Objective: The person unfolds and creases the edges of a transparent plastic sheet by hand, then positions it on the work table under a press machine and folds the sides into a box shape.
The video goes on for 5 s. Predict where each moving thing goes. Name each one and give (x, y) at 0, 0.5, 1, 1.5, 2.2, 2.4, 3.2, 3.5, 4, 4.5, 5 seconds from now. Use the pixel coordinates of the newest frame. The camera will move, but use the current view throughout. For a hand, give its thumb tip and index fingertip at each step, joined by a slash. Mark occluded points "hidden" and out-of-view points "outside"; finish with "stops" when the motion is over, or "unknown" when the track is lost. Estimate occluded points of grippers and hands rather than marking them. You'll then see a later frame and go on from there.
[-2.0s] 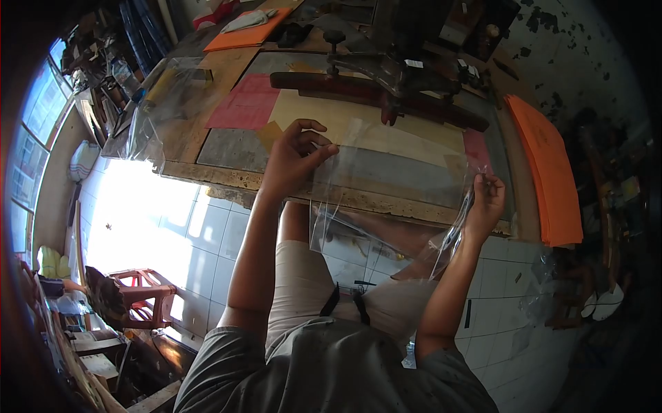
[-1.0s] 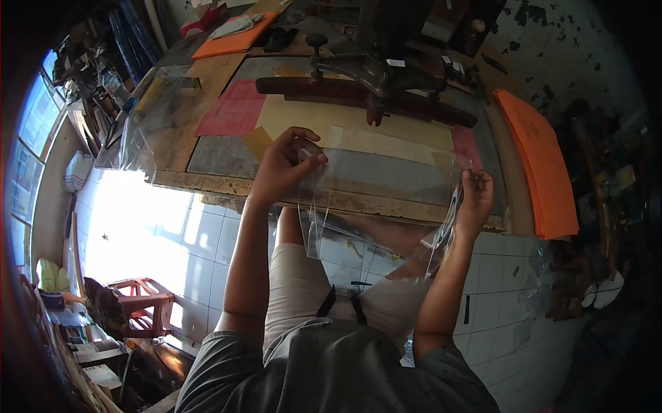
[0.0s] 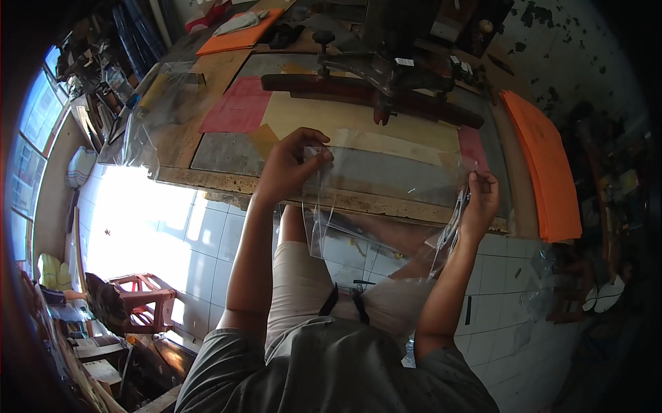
transparent plastic sheet: (385, 204) (384, 205) (385, 206) (383, 221) (383, 232) (388, 213) (377, 190) (377, 201) (380, 201) (375, 199) (374, 201)
left hand: (327, 157)/(321, 141) (328, 158)/(323, 144) (331, 163)/(331, 147) (326, 197)/(330, 178) (396, 231)/(390, 198) (365, 154)/(354, 148) (326, 140)/(325, 128) (327, 140)/(325, 142) (324, 134)/(325, 143) stops
right hand: (474, 174)/(478, 173) (473, 174)/(477, 173) (471, 174)/(475, 173) (463, 177)/(468, 173) (410, 232)/(434, 189) (438, 232)/(465, 168) (442, 172)/(437, 155) (440, 176)/(436, 168) (442, 171)/(447, 160) (441, 170)/(435, 164) (438, 172)/(436, 171)

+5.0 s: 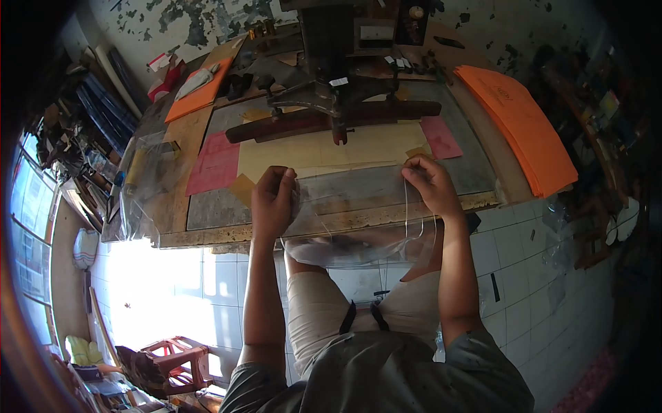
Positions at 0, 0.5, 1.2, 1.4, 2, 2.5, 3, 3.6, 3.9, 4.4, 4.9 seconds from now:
transparent plastic sheet: (354, 217) (355, 216) (356, 215) (356, 209) (354, 200) (354, 201) (348, 213) (340, 243) (356, 275) (382, 282) (385, 282)
left hand: (290, 172)/(293, 179) (290, 173)/(292, 179) (294, 176)/(292, 170) (299, 179)/(287, 162) (306, 185)/(295, 174) (302, 180)/(298, 173) (293, 207)/(291, 201) (334, 282)/(347, 267) (309, 281)/(372, 267) (353, 299)/(367, 281) (353, 284)/(346, 283)
right hand: (405, 171)/(405, 170) (404, 171)/(405, 171) (408, 168)/(407, 171) (412, 162)/(409, 168) (418, 156)/(414, 163) (414, 159)/(410, 152) (403, 189)/(404, 172) (397, 230)/(407, 228) (397, 258)/(408, 254) (422, 278)/(431, 274) (421, 293)/(428, 285)

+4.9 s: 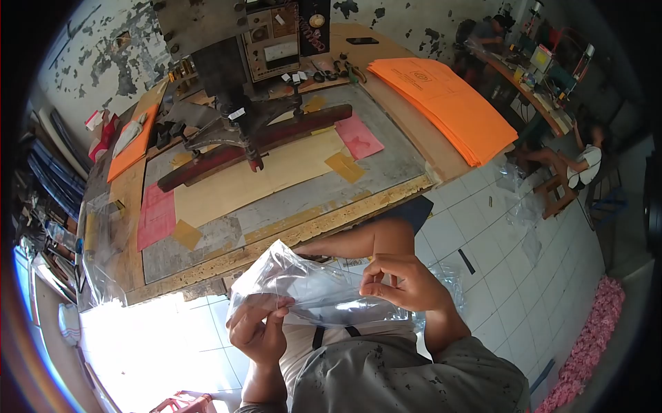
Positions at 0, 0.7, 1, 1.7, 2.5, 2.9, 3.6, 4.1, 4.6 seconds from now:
transparent plastic sheet: (319, 292) (328, 287) (320, 303) (321, 306) (322, 303) (321, 301) (321, 298) (309, 268) (292, 230)
left hand: (287, 301)/(281, 302) (304, 262)/(292, 261) (326, 266)/(319, 259) (319, 270)/(326, 257) (312, 267)/(306, 261) (311, 265)/(305, 263) (311, 263)/(307, 257) (271, 249)/(259, 228) (219, 202)/(217, 199)
right hand: (361, 294)/(366, 285) (364, 254)/(367, 226) (327, 277)/(323, 245) (332, 267)/(327, 246) (330, 266)/(328, 249) (330, 261)/(328, 248) (329, 253)/(327, 243) (345, 187)/(342, 183) (327, 147)/(328, 149)

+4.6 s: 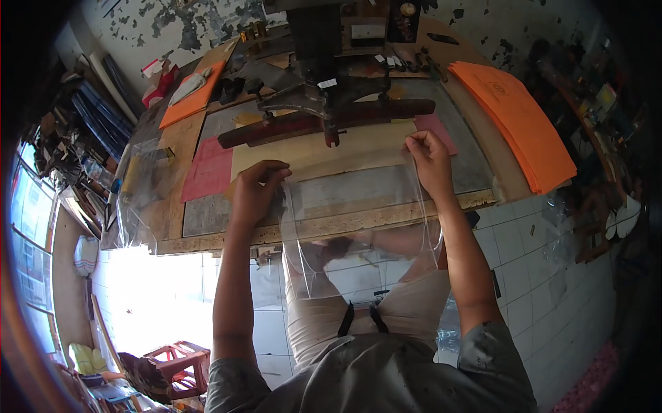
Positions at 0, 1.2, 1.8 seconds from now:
left hand: (286, 170)/(284, 166) (273, 162)/(276, 161) (269, 160)/(273, 161)

